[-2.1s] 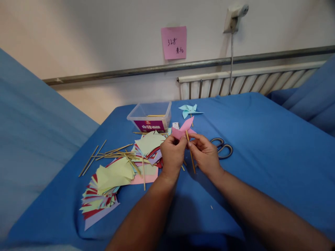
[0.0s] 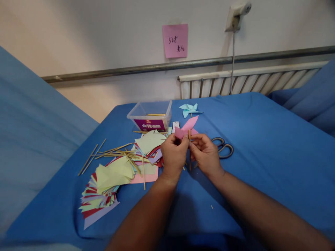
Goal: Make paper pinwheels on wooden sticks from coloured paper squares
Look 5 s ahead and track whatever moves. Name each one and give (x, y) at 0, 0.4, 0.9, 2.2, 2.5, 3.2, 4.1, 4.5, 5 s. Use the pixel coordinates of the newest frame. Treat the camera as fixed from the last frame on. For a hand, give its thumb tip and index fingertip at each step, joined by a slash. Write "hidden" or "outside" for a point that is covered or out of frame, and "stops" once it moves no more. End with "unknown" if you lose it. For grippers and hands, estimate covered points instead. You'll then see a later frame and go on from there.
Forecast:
right hand: (188, 142)/(190, 139) (188, 143)/(190, 139) (188, 143)/(190, 139) (190, 142)/(188, 142) (190, 142)/(188, 142) (189, 142)/(190, 143) stops

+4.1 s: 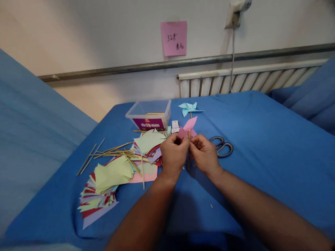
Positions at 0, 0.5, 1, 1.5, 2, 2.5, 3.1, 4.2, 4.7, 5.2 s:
pink paper pinwheel on a wooden stick: (188, 131) (188, 131) (188, 130) (184, 130) (194, 135) (194, 136) stops
left hand: (188, 136)/(187, 142) (189, 137)/(188, 139) (191, 137)/(188, 138) (189, 135)/(186, 135) (199, 140)/(197, 139) (198, 141)/(196, 141) stops
right hand: (187, 142)/(190, 145) (188, 141)/(191, 145) (188, 142)/(189, 143) (195, 136)/(195, 136) (197, 134)/(200, 138) (196, 134)/(199, 139) (195, 134)/(199, 139) (196, 132)/(199, 139) (194, 134)/(198, 139) (194, 135)/(196, 139)

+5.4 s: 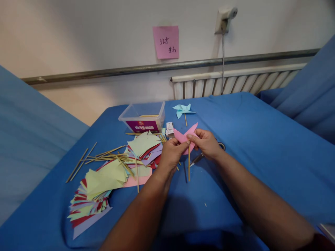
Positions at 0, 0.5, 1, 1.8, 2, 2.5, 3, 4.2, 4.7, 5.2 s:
pink paper pinwheel on a wooden stick: (187, 139) (184, 136) (174, 130) (174, 132) (175, 133) (175, 132) (173, 132) (175, 133) (175, 135) (183, 140)
left hand: (191, 142)/(189, 142) (187, 139)/(185, 139) (176, 134)/(174, 135) (176, 133)/(176, 136) (177, 133)/(177, 140) (178, 133)/(176, 141) (176, 132)/(177, 134) (176, 133)/(175, 134) (176, 134)/(174, 136) (186, 140)/(185, 138)
right hand: (187, 136)/(190, 140) (193, 129)/(192, 137) (177, 147)/(181, 151) (182, 146)/(189, 151) (184, 146)/(191, 151) (184, 145)/(190, 150) (182, 143)/(186, 150) (176, 146)/(176, 153) (175, 150)/(175, 156) (187, 136)/(187, 137)

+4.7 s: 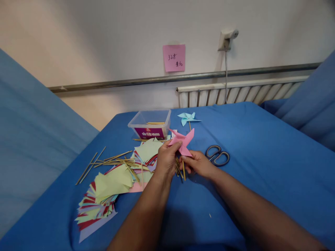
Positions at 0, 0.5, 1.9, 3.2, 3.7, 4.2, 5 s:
pink paper pinwheel on a wooden stick: (182, 142) (189, 147) (189, 147) (189, 146) stops
left hand: (183, 141)/(181, 143) (192, 147)/(192, 145) (193, 148)/(191, 146) (192, 147)/(191, 143) (189, 144)/(187, 143) (195, 147)/(192, 144) (194, 146)/(190, 143)
right hand: (182, 156)/(181, 162) (193, 143)/(193, 144) (193, 145)/(194, 143) (190, 147)/(193, 142) (200, 140)/(199, 132) (197, 140)/(192, 140) (197, 142)/(196, 138)

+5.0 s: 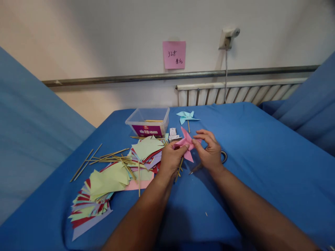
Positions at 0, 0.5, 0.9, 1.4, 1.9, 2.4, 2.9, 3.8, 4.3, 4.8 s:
pink paper pinwheel on a wooden stick: (187, 144) (187, 145) (186, 145) (187, 145) (186, 145) (182, 142) (181, 142) (182, 142) (178, 139) (179, 138)
left hand: (191, 145)/(188, 142) (189, 144)/(187, 141) (187, 144)/(186, 141) (188, 144)/(187, 142) (189, 144)/(188, 142) (182, 142)/(179, 141) (181, 143)/(179, 142) (180, 143)/(177, 142) (169, 135)/(173, 137) (174, 137)/(174, 137)
right hand: (194, 141)/(194, 137) (194, 141)/(197, 133) (190, 145)/(192, 131) (194, 140)/(192, 143) (199, 137)/(194, 140) (180, 155)/(186, 146) (181, 154)/(185, 144) (182, 150)/(188, 142) (182, 148)/(184, 154) (183, 148)/(184, 154)

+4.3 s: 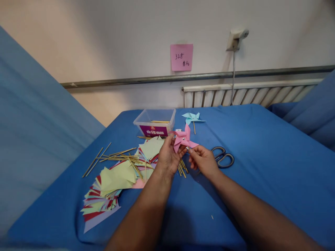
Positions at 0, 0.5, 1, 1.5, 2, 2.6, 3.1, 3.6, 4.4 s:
pink paper pinwheel on a wooden stick: (184, 139) (186, 138) (186, 137) (184, 139) (186, 141) (185, 142) (187, 144) (190, 144) (193, 146)
left hand: (176, 135)/(180, 137) (181, 137)/(181, 137) (185, 138)/(183, 136) (185, 140)/(182, 138) (187, 142)/(184, 139) (185, 142)/(181, 142) (187, 144)/(183, 144) (189, 145)/(186, 144) (192, 146)/(188, 145)
right hand: (189, 149)/(190, 154) (189, 148)/(190, 154) (190, 148)/(191, 153) (187, 152)/(187, 153) (184, 155)/(184, 155) (184, 154)/(188, 150) (186, 155)/(186, 150) (190, 151)/(191, 151) (197, 145)/(197, 147)

